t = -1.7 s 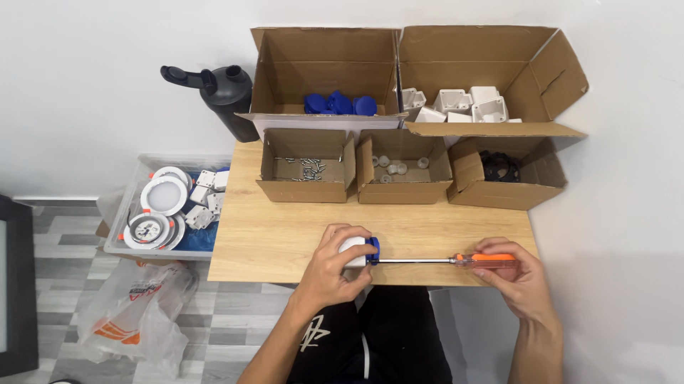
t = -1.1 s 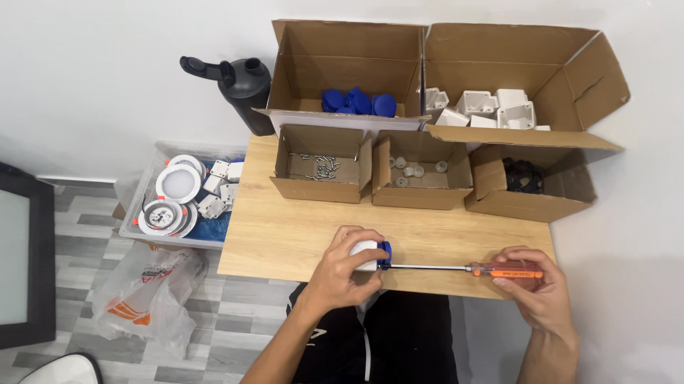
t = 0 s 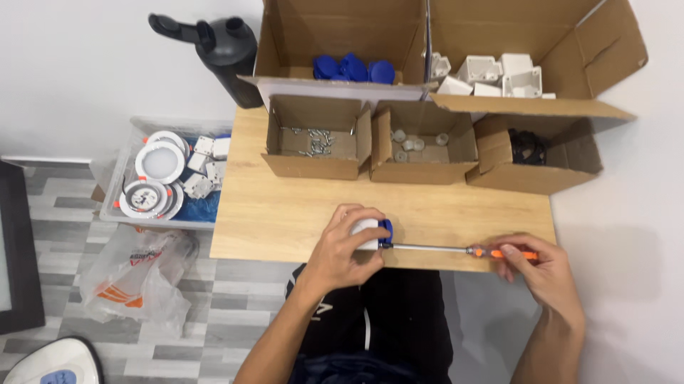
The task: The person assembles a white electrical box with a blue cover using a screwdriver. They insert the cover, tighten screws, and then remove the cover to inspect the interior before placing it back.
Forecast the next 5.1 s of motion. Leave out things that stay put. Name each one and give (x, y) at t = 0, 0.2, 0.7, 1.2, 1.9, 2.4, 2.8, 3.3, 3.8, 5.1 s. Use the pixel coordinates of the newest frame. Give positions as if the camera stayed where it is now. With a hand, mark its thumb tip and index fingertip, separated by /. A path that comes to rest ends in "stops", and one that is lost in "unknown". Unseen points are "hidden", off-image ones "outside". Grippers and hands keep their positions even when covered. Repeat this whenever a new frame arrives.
orange-handled screwdriver: (466, 251) (468, 246) (469, 248) (465, 246) (471, 244) (473, 239) (474, 228) (485, 223) (479, 223) (469, 247)
left hand: (381, 248)/(387, 235) (383, 247)/(388, 235) (385, 242)/(387, 232) (380, 244)/(384, 237) (380, 246)/(383, 241) (384, 244)/(383, 241) (390, 243)/(386, 242) (387, 230)/(382, 223) (337, 177)/(331, 152) (382, 239)/(384, 224)
right hand: (504, 247)/(491, 245) (502, 258)/(509, 245) (506, 249)/(502, 245) (510, 241)/(495, 242) (513, 250)/(506, 236) (513, 251)/(522, 236) (521, 220)/(520, 213) (532, 215)/(532, 214) (527, 216)/(528, 215) (525, 252)/(519, 249)

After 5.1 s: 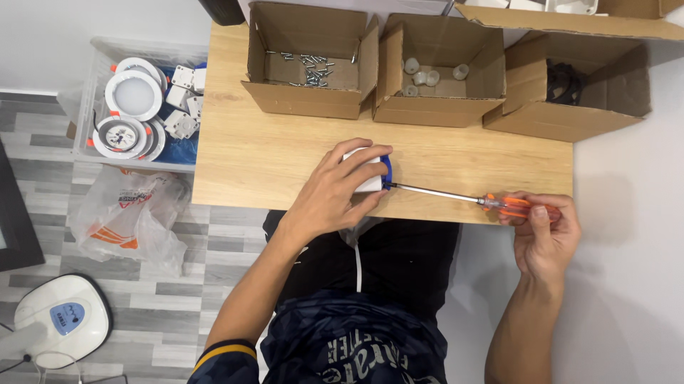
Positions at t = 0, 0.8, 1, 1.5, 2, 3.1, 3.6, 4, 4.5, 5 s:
right hand: (538, 207)/(531, 203) (532, 196)/(520, 212) (541, 192)/(508, 213) (517, 200)/(516, 191) (512, 196)/(502, 187) (504, 204)/(519, 183) (510, 204)/(514, 189) (501, 204)/(519, 182) (508, 210)/(518, 200) (507, 197)/(505, 186)

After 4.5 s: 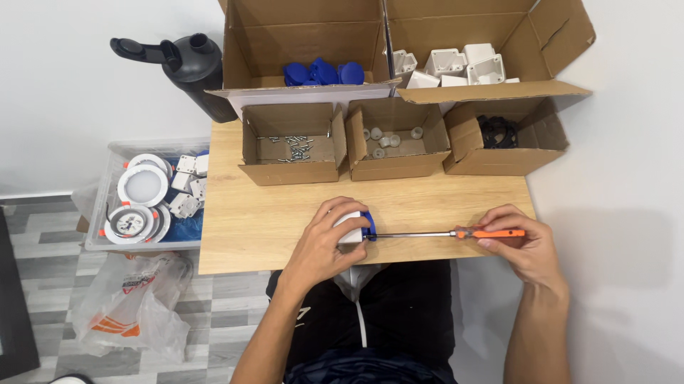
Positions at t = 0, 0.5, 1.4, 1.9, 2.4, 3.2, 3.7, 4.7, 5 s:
orange-handled screwdriver: (449, 234) (447, 231) (451, 233) (451, 236) (452, 238) (455, 240) (460, 231) (435, 209) (425, 210)
small silver screw: hidden hidden hidden (366, 235) (369, 237) (370, 237) (370, 226) (320, 138) hidden
left hand: (365, 240)/(370, 227) (365, 239)/(370, 224) (368, 243)/(369, 231) (363, 238)/(366, 225) (362, 240)/(364, 225) (364, 239)/(364, 226) (369, 241)/(365, 218) (305, 140)/(314, 141) (334, 207)/(335, 195)
right hand: (481, 243)/(486, 232) (479, 231)/(475, 222) (485, 246)/(495, 229) (482, 252)/(492, 244) (488, 241)/(482, 232) (484, 255)/(494, 246) (492, 247)/(510, 249) (454, 225)/(468, 214) (443, 227)/(454, 215)

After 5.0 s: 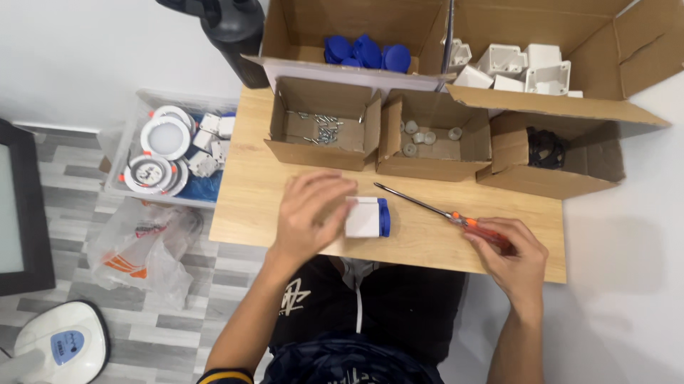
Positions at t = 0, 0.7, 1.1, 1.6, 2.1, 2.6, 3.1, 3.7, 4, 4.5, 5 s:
orange-handled screwdriver: (447, 215) (444, 217) (444, 217) (444, 217) (444, 217) (444, 217) (444, 217) (444, 217) (444, 217) (444, 217) (448, 230)
white electrical box: (362, 217) (370, 219) (368, 223) (322, 202) (316, 200) stops
blue flip-lid socket cover: (384, 217) (387, 220) (386, 226) (387, 224) (399, 226) (409, 232) (407, 227) (410, 228) (422, 227) (382, 223) (375, 231)
black rubber gasket: hidden hidden hidden (388, 225) (397, 227) (407, 233) (496, 196) hidden hidden hidden hidden
left hand: (354, 199)/(358, 186) (370, 216)/(375, 196) (365, 218)/(376, 201) (320, 198)/(330, 182) (393, 207)/(403, 206) (407, 212)/(412, 210) (479, 180)/(477, 186) (530, 166)/(502, 161) (430, 238)/(411, 203) (403, 234)/(395, 211) (396, 233)/(385, 226)
right hand: (462, 236)/(477, 226) (379, 243)/(383, 198) (376, 249)/(385, 206) (381, 246)/(395, 205) (386, 247)/(413, 208) (389, 251)/(425, 212) (388, 245)/(422, 207) (391, 244)/(425, 204) (405, 234)/(438, 222) (437, 240)/(466, 218) (460, 252)/(464, 232)

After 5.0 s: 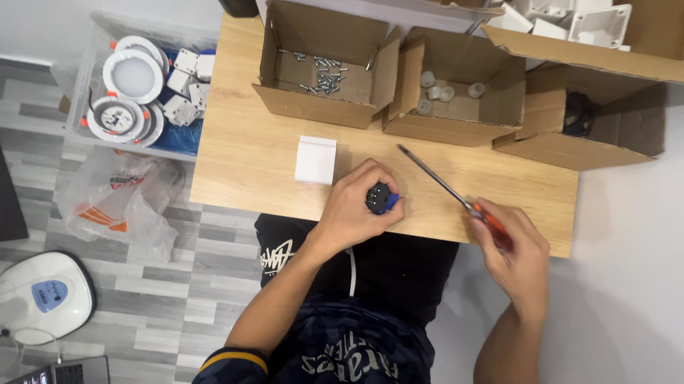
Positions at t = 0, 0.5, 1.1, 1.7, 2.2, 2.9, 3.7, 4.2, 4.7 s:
orange-handled screwdriver: (457, 198) (439, 269) (437, 271) (430, 280) (429, 275) stops
blue flip-lid socket cover: (382, 198) (381, 212) stops
left hand: (404, 201)/(392, 193) (408, 215)/(390, 211) (401, 217)/(388, 217) (396, 222)/(388, 222) (397, 216)/(388, 218) stops
right hand: (468, 222)/(475, 202) (446, 290)/(445, 270) (445, 297)/(442, 272) (444, 303)/(431, 278) (435, 301)/(435, 277) (429, 300)/(429, 276) (433, 302)/(432, 277) (438, 293)/(432, 277) (432, 302)/(429, 276)

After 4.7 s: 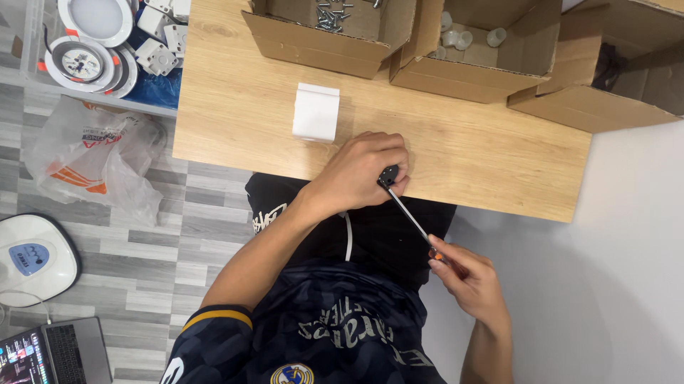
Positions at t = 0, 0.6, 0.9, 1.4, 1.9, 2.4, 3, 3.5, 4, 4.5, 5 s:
orange-handled screwdriver: (427, 239) (428, 240) (468, 218) (465, 186) (438, 151) stops
blue flip-lid socket cover: (389, 176) (391, 178) (393, 173) (395, 162) (397, 135) (393, 133) (399, 145) stops
left hand: (401, 176)/(395, 179) (405, 181)/(395, 183) (416, 191)/(405, 175) (411, 187)/(418, 148) (386, 100)/(427, 115) (373, 96)/(417, 105) (382, 105)/(419, 120) (391, 107)/(433, 125) (392, 116)/(429, 131) (397, 116)/(428, 132) (407, 129)/(428, 134)
right hand: (434, 265)/(431, 239) (444, 262)/(431, 238) (482, 252)/(481, 222) (462, 203)/(472, 186) (446, 168)/(452, 152) (391, 165)/(406, 123) (408, 145)/(410, 120) (440, 87)/(432, 126) (437, 78)/(424, 88) (438, 77)/(427, 85) (436, 79)/(429, 83)

